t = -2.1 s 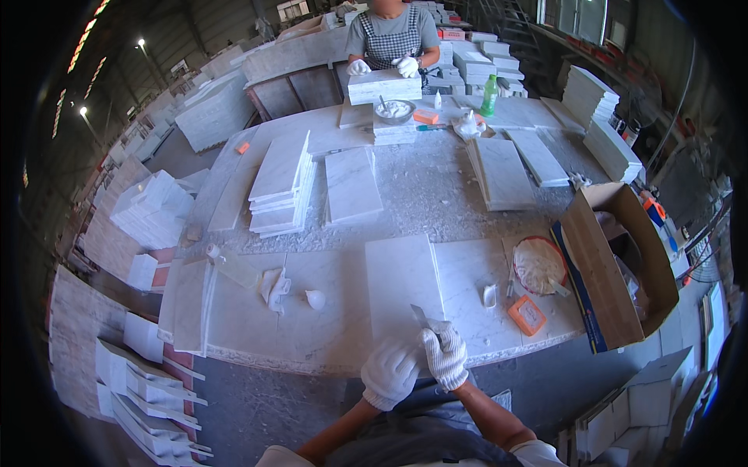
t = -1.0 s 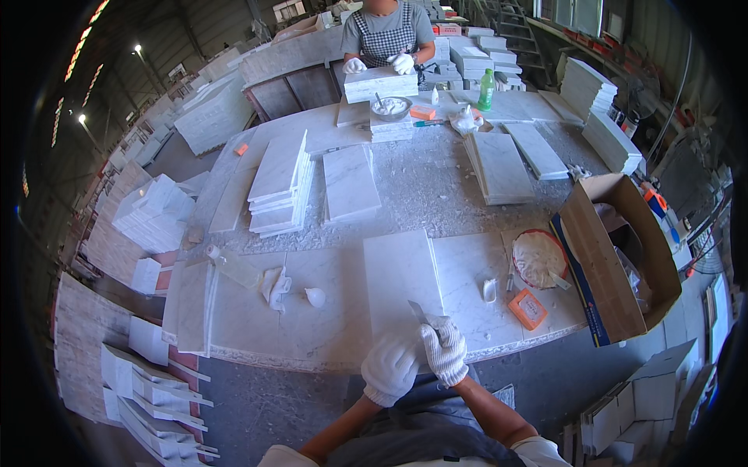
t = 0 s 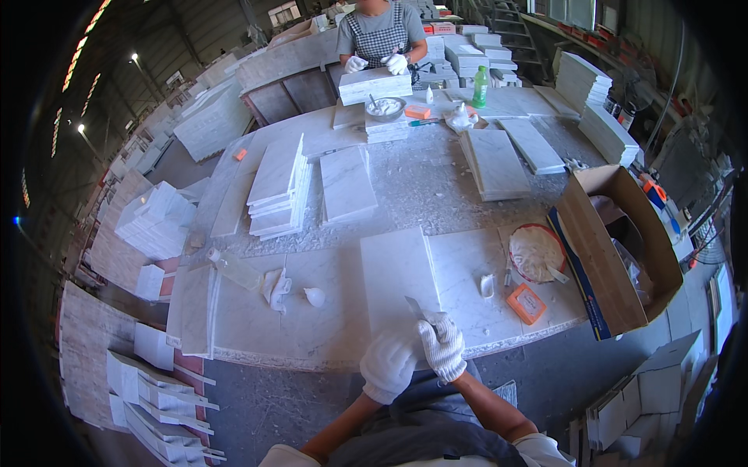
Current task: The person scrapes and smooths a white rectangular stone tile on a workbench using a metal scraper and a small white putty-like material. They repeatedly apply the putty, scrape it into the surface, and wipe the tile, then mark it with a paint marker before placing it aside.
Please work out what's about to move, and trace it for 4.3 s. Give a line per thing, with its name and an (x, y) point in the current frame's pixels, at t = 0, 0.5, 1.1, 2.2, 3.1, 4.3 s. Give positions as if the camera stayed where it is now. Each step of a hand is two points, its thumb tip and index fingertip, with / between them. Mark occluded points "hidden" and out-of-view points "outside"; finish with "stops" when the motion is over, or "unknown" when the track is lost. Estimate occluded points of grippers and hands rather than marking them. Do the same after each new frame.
metal scraper blade: (416, 308) (419, 314) (391, 345) (421, 342) (420, 349) (425, 343)
flat dark metal strip: (559, 276) (559, 276) (559, 276) (488, 310) (431, 328) (419, 347)
left hand: (411, 354)/(413, 341) (416, 358)/(405, 341) (406, 356)/(406, 364) (413, 358)/(409, 354) (417, 359)/(416, 359) (418, 359)/(415, 357)
right hand: (420, 327)/(421, 318) (423, 341)/(430, 322) (445, 372)/(438, 358) (506, 323)/(504, 314) (445, 348)/(438, 331) (441, 359)/(438, 344)

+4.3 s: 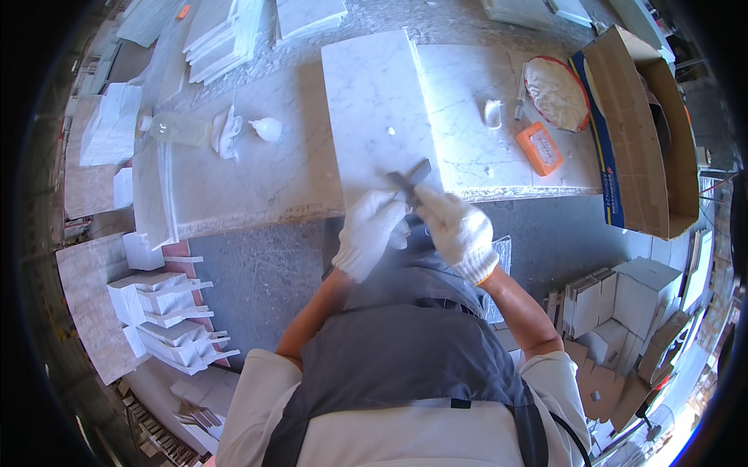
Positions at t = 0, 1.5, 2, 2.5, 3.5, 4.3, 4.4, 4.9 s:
flat dark metal strip: (404, 186) (419, 173) (417, 174) (408, 182) (421, 187) (430, 186) (439, 178) (441, 176)
right hand: (433, 203)/(428, 182) (445, 194)/(435, 175) (440, 193)/(437, 173) (432, 201)/(430, 183) (448, 201)/(443, 180) (450, 206)/(451, 185) stops

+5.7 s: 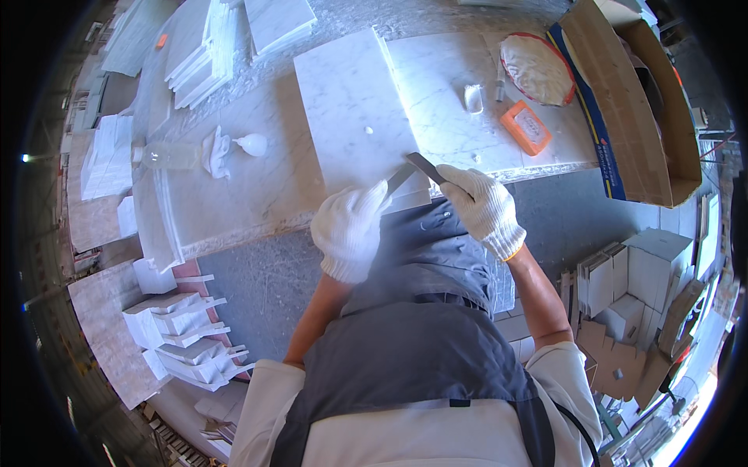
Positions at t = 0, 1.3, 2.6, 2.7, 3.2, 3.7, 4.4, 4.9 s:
metal scraper blade: (399, 179) (361, 162) (482, 147) (469, 146) (426, 150) (391, 143) (379, 135) (376, 131)
flat dark metal strip: (427, 168) (553, 109) (563, 103) stops
left hand: (381, 199)/(382, 185) (350, 193)/(341, 179) (355, 201)/(352, 188) (310, 186)/(299, 177) (278, 148)/(242, 150) (265, 141)/(256, 140) stops
right hand: (440, 192)/(434, 171) (567, 130)/(566, 115) (468, 170)/(455, 161) (474, 171)/(460, 154) (435, 167)/(432, 140) (401, 156)/(396, 134) (391, 156)/(381, 129) (390, 151)/(381, 124)

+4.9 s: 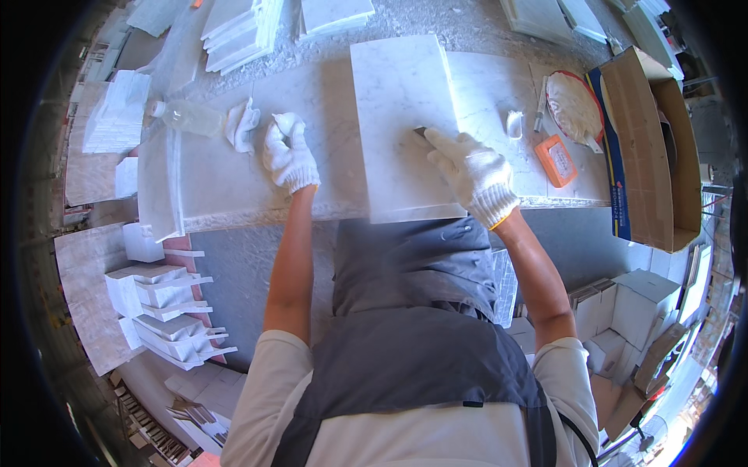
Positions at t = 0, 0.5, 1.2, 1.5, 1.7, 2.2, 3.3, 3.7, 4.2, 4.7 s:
metal scraper blade: (427, 137) (438, 170) (423, 179) stops
small white squeeze bottle: (286, 124) (289, 123) (385, 136) (394, 134) (396, 134) (400, 135) (399, 134) (400, 134) (397, 133) (297, 127)
left hand: (299, 122)/(288, 120) (299, 120)/(285, 116) (370, 140)/(369, 121) (374, 136)/(376, 120) (373, 137)/(377, 120) (374, 135)/(383, 120) (371, 137)/(384, 122) (372, 137)/(384, 121) (372, 135)/(381, 120) (303, 128)/(294, 121)
right hand: (437, 159)/(432, 131) (450, 201)/(445, 166) (428, 208)/(428, 178) stops

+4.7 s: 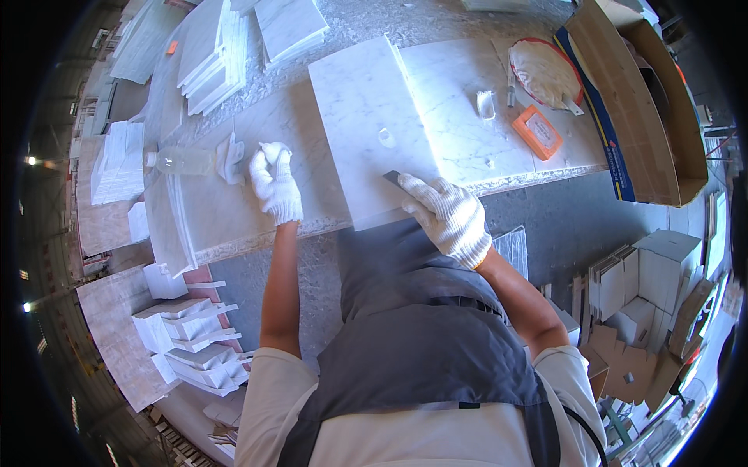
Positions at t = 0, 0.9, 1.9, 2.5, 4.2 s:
metal scraper blade: (395, 179) (395, 179) (416, 185) (418, 178) (455, 115)
left hand: (284, 152)/(274, 147) (292, 176)/(262, 173) (383, 166)/(365, 134) (397, 143)/(379, 103) (427, 205)/(459, 193)
right hand: (410, 206)/(401, 175) (411, 208)/(403, 176) (427, 202)/(421, 181) (428, 195)/(428, 180) (465, 144)/(463, 125)

